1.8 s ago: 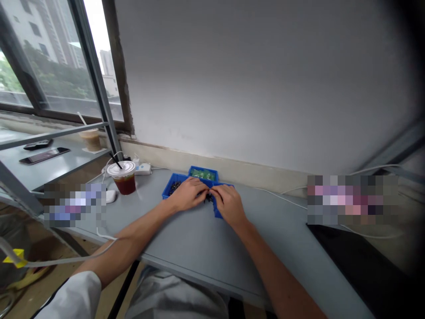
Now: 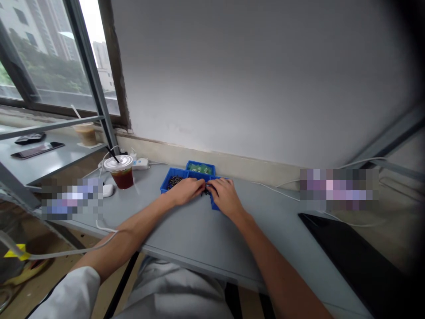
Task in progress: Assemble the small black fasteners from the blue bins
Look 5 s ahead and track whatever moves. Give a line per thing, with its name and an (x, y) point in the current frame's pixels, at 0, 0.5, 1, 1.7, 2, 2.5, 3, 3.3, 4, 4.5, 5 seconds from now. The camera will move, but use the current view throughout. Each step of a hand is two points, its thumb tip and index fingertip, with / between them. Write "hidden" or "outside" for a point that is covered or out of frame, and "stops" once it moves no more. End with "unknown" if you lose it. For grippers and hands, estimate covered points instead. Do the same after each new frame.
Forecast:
left hand: (205, 189)/(202, 190) (203, 185)/(205, 186) (203, 187)/(205, 188) (205, 186)/(205, 189) (204, 186)/(205, 189) (205, 187)/(205, 190) (205, 187)/(205, 190) (206, 187)/(205, 191) (197, 194)/(202, 197) (194, 193)/(198, 197) (197, 187)/(211, 180)
right hand: (209, 186)/(206, 188) (208, 187)/(205, 188) (209, 184)/(206, 186) (209, 183)/(207, 187) (208, 184)/(205, 185) (209, 184)/(206, 187) (208, 185)/(205, 185) (209, 184)/(207, 188) (227, 176)/(227, 182) (221, 177)/(222, 183) (219, 181)/(218, 183)

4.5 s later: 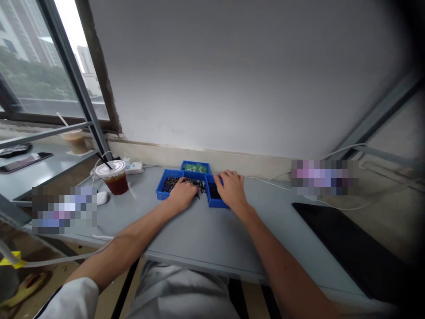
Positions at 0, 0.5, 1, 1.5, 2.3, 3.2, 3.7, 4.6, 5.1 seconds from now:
left hand: (190, 193)/(195, 197) (193, 186)/(206, 179) (204, 185)/(206, 186) (203, 184)/(205, 184) (199, 185)/(202, 187) stops
right hand: (215, 175)/(217, 181) (214, 179)/(213, 181) (206, 185)/(205, 185) (208, 185)/(207, 185) (206, 185)/(206, 188) (204, 186)/(202, 183) stops

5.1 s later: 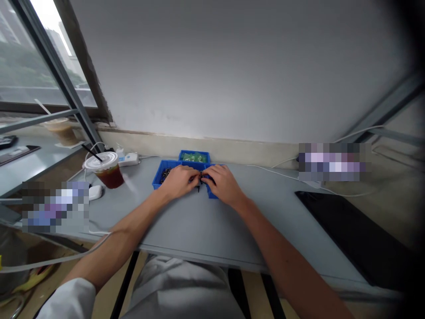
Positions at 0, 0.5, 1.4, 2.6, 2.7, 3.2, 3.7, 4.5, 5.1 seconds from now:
left hand: (198, 178)/(199, 181) (198, 178)/(199, 181) (199, 179)/(200, 181) (192, 184)/(194, 186) (191, 184)/(193, 186) (190, 183)/(192, 185) (189, 182)/(192, 184) (202, 175)/(205, 176) (201, 174)/(203, 175)
right hand: (203, 177)/(203, 178) (204, 176)/(203, 178) (202, 177)/(202, 179) (209, 168)/(217, 179) (209, 169)/(216, 180) (209, 169)/(216, 180) (208, 171)/(212, 180) (204, 176)/(203, 177) (206, 173)/(203, 174)

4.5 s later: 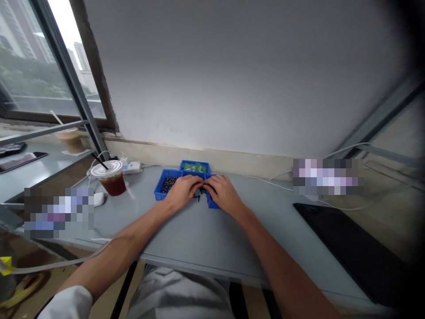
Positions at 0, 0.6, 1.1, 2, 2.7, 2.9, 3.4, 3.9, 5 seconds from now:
left hand: (202, 184)/(205, 185) (201, 184)/(203, 185) (200, 184)/(202, 187) (201, 185)/(202, 188) (202, 186)/(203, 189) (201, 186)/(203, 188) (201, 186)/(203, 188) (202, 186)/(204, 188) (196, 198)/(197, 199)
right hand: (204, 185)/(203, 186) (206, 182)/(203, 184) (206, 182)/(204, 184) (204, 184)/(203, 186) (204, 183)/(203, 186) (204, 185)/(202, 184) (205, 184)/(202, 187) (205, 184)/(203, 186) (212, 177)/(215, 182)

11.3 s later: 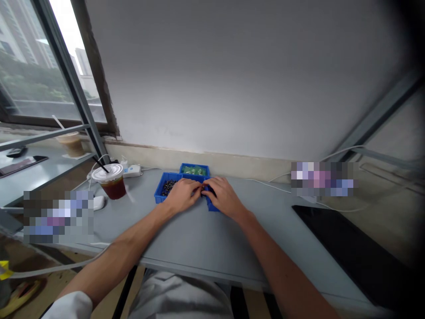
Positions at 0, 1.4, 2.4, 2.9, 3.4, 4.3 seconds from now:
left hand: (201, 189)/(203, 192) (192, 198)/(190, 200) (200, 188)/(201, 191) stops
right hand: (203, 190)/(202, 188) (210, 182)/(215, 189) (205, 187)/(203, 189) stops

